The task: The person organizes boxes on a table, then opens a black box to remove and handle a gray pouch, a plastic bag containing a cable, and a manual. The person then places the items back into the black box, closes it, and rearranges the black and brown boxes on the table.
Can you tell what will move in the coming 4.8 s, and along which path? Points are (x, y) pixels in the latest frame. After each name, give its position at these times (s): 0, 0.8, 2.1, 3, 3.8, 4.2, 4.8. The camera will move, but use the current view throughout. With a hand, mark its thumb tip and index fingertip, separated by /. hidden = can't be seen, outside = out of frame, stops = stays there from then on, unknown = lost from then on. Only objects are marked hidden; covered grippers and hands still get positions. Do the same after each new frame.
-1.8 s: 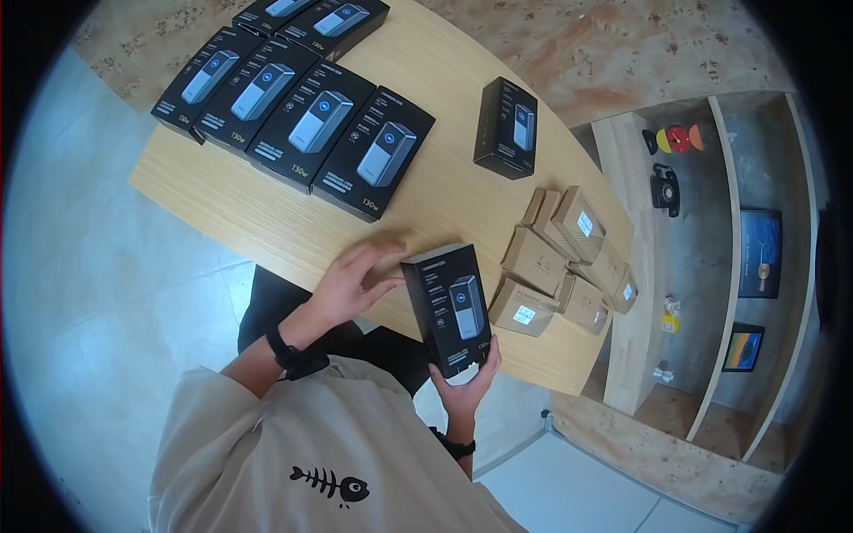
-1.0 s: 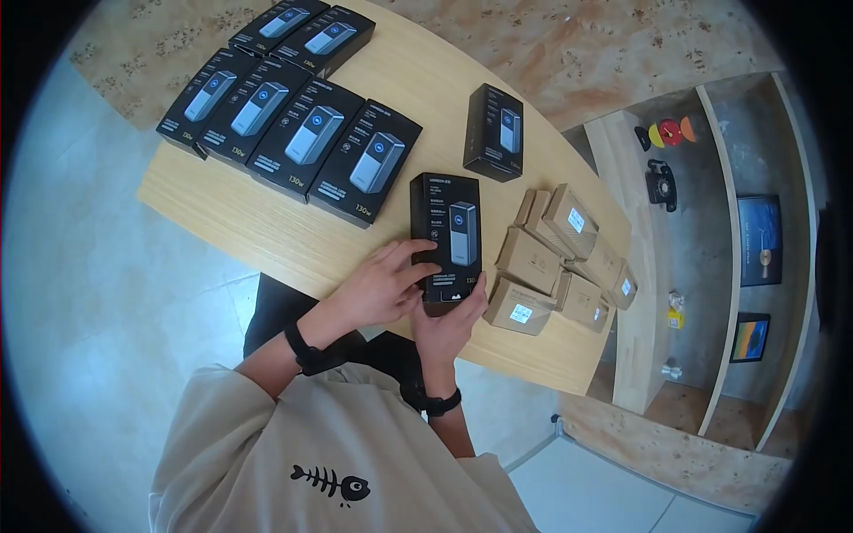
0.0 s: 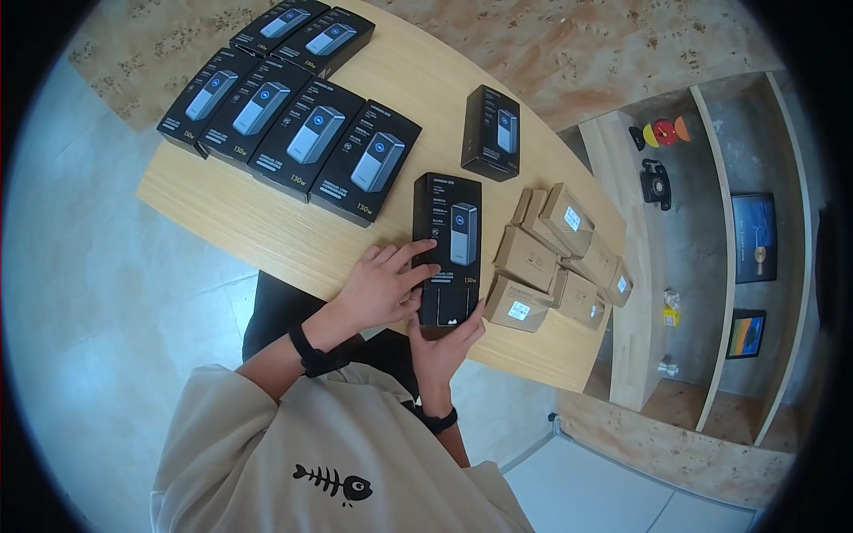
black printed box sleeve: (448, 231) (461, 217) (491, 148) stops
black hinged-lid inner box: (446, 306) (450, 353) (432, 266) (440, 265) stops
left hand: (414, 294)/(433, 270) (418, 276)/(436, 253) (409, 299)/(409, 249) (402, 290)/(414, 253) (416, 309)/(429, 253) (414, 297)/(415, 242) (392, 272)/(391, 230)
right hand: (414, 314)/(485, 301) (423, 397)/(488, 374) (412, 326)/(461, 298) (494, 301)/(484, 281) (437, 305)/(475, 275) (465, 311)/(493, 286) (440, 311)/(443, 295)

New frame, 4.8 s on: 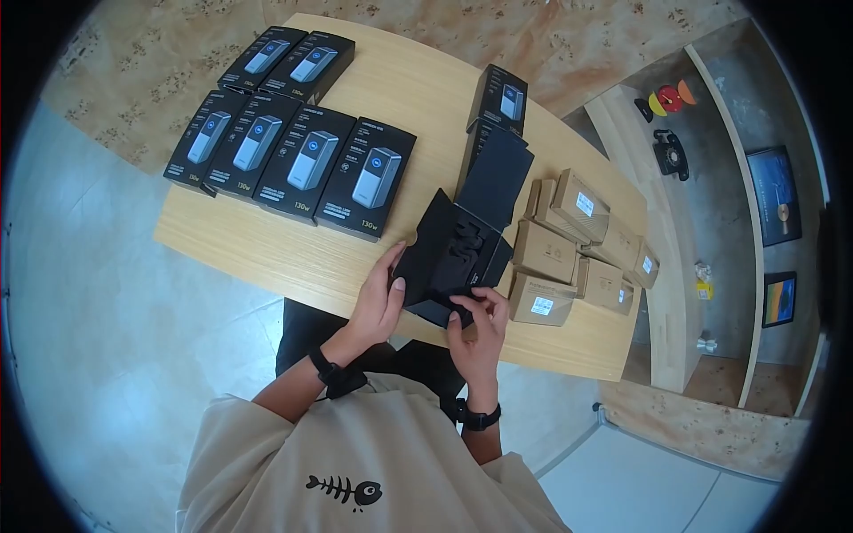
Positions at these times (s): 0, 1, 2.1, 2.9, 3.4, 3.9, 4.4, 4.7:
gray drawstring pouch: (458, 260) (466, 263) (484, 282) (446, 292) (409, 290) (398, 272) (395, 279) (398, 280)
left hand: (404, 283)/(398, 243) (426, 302)/(422, 251) (422, 300)/(428, 267) (419, 271)/(425, 256) (398, 279)/(391, 269) (410, 299)/(387, 299) (405, 309)/(400, 307) (382, 299)/(376, 297)
right hand: (457, 316)/(458, 300) (453, 295)/(478, 267) (488, 313)/(503, 303) (453, 329)/(465, 317) (410, 317)/(428, 291) (403, 315)/(417, 303) (425, 308)/(448, 287) (436, 311)/(448, 289)

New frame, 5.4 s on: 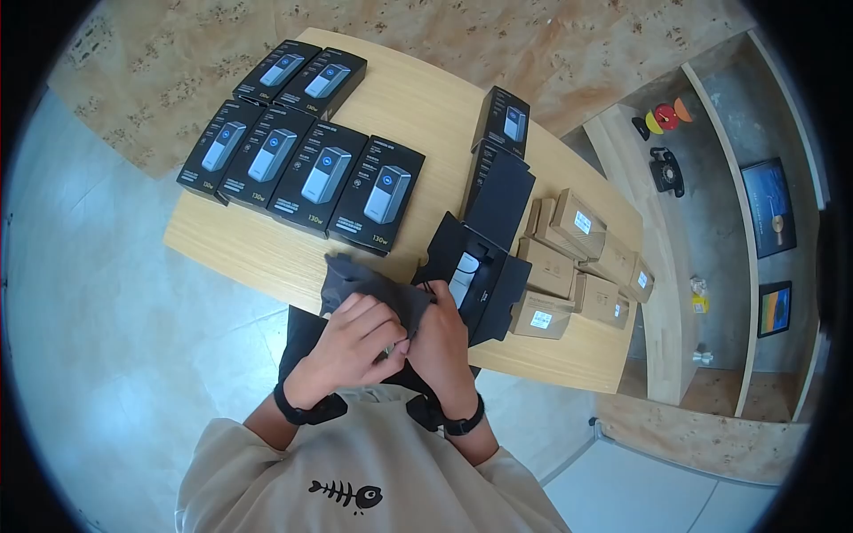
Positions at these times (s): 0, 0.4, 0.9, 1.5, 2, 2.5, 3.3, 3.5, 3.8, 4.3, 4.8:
gray drawstring pouch: (376, 293) (358, 303) (341, 319) hidden hidden (409, 327) (421, 320) (417, 313) (405, 306) (387, 290) (383, 286)
small clear plastic bag: hidden hidden hidden hidden hidden hidden hidden hidden hidden (483, 299) (510, 304)
bundled black cable: hidden hidden hidden hidden hidden hidden hidden hidden hidden (479, 299) (505, 301)
left hand: (400, 342)/(397, 336) (392, 347)/(389, 341) (406, 361)/(401, 357) (412, 367)/(405, 363) (415, 370)/(409, 364) (412, 368)/(405, 361) (357, 285)/(372, 286) (351, 272)/(370, 274) (337, 265)/(353, 272) (328, 265)/(322, 280) (347, 285)/(337, 267)
right hand: (398, 324)/(406, 304) (389, 328)/(392, 304) (375, 334)/(379, 304) (379, 359)/(387, 343) (379, 362)/(385, 336) (380, 355)/(387, 329) (426, 339)/(457, 294) (441, 326)/(452, 289) (471, 313)/(468, 300) (517, 302)/(513, 302) (556, 314)/(546, 309)

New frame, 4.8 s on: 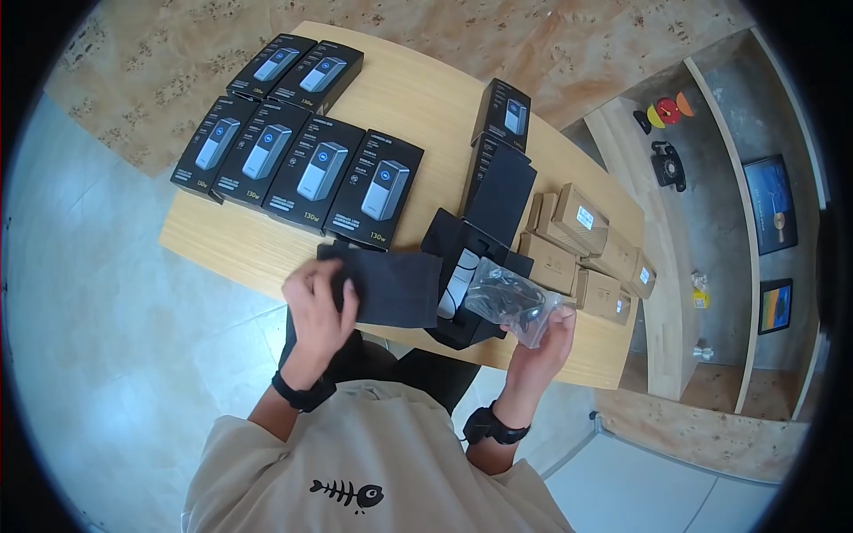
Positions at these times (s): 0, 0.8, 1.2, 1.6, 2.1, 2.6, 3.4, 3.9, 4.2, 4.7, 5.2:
small clear plastic bag: (512, 302) (440, 294) (427, 292) (412, 301) (410, 303) (412, 302) (420, 307) (413, 305) (415, 314) (415, 326) (408, 336)
bundled black cable: (507, 300) (442, 296) (431, 293) (418, 300) hidden hidden hidden hidden hidden hidden hidden
left hand: (345, 284)/(334, 266) (443, 337)/(441, 325) (430, 328)/(433, 320) (420, 326)/(419, 323) (430, 334)/(420, 336) (432, 340)/(428, 335) (434, 350)/(425, 344) (429, 340)/(422, 338) (423, 342)/(413, 349) (397, 335)/(385, 341) (383, 347)/(374, 351)
right hand: (558, 313)/(548, 308) (462, 323)/(461, 319) (451, 321)/(455, 313) (441, 325)/(446, 315) (435, 325)/(437, 320) (441, 325)/(439, 321) (438, 341)/(440, 336) (436, 336)/(441, 328) (431, 339)/(436, 331) (443, 334)/(455, 334) (435, 348)/(445, 347)

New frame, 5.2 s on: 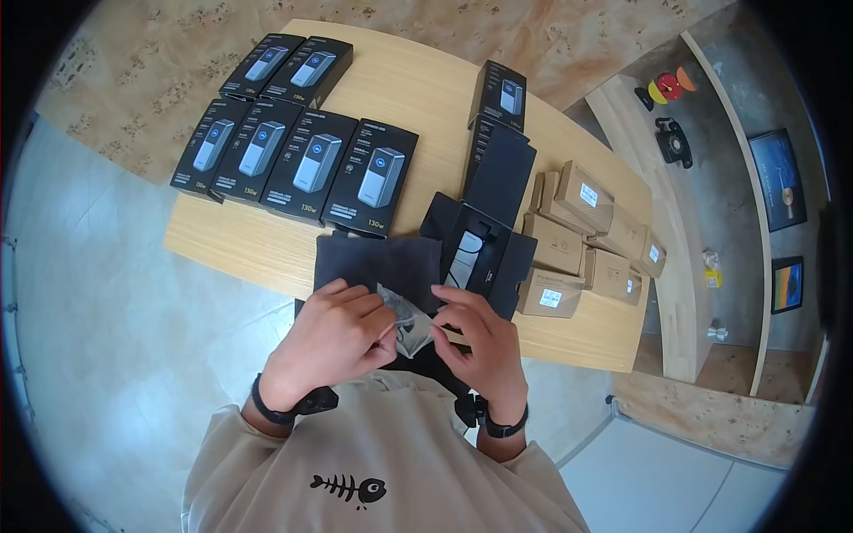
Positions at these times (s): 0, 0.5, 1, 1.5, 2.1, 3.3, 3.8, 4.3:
small clear plastic bag: (407, 321) (418, 301) (417, 312) (441, 330) (426, 329) (403, 309) (399, 320) (427, 344)
bundled black cable: hidden (422, 303) hidden hidden (433, 313) (507, 288) (498, 283) (471, 294)
left hand: (382, 333)/(372, 337) (424, 335)/(414, 338) (435, 342)/(424, 345) (447, 314)/(440, 295) (437, 305)/(425, 297) (389, 262)/(384, 288) (396, 268)/(386, 288) (450, 298)/(437, 293)
right hand: (436, 333)/(445, 331) (432, 329)/(434, 302) (432, 336)/(437, 312) (429, 339)/(436, 317) (431, 333)/(438, 313) (548, 295)/(538, 284) (525, 293)/(521, 286) (489, 305)/(500, 293)

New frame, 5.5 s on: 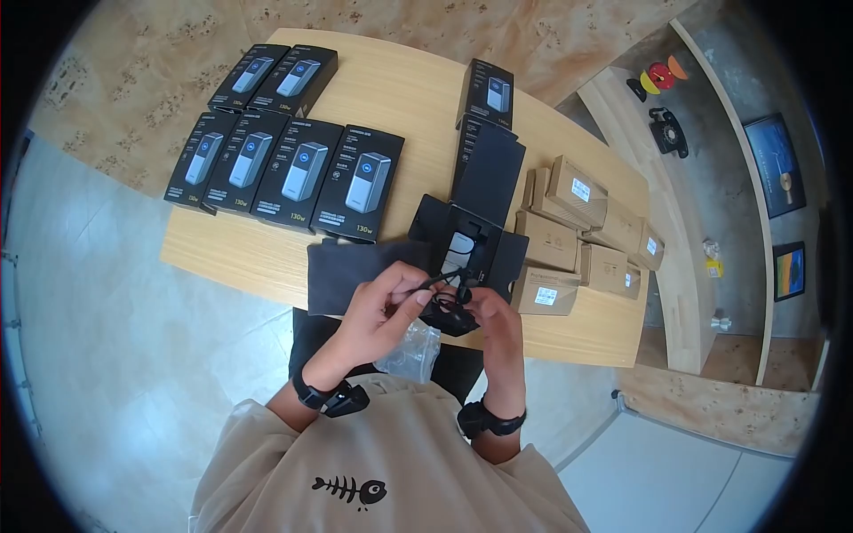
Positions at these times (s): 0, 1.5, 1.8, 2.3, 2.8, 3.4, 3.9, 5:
small clear plastic bag: (412, 354) (405, 359) (402, 371) (399, 368) (407, 355) (404, 366) stops
bundled black cable: (449, 296) (448, 308) (453, 328) (448, 324) (444, 301) (451, 300) (439, 297) (448, 301)
left hand: (425, 295)/(427, 286) (425, 304)/(431, 298) (435, 327)/(442, 320) (424, 316)/(431, 309) (424, 295)/(424, 284) (429, 307)/(442, 271) (447, 328)/(432, 279) (436, 322)/(443, 284)
right hand: (472, 304)/(463, 291) (478, 306)/(472, 295) (478, 303)/(481, 269) (478, 305)/(476, 302) (465, 315)/(478, 304) (459, 314)/(479, 303) (456, 318)/(477, 296) (460, 313)/(466, 284)

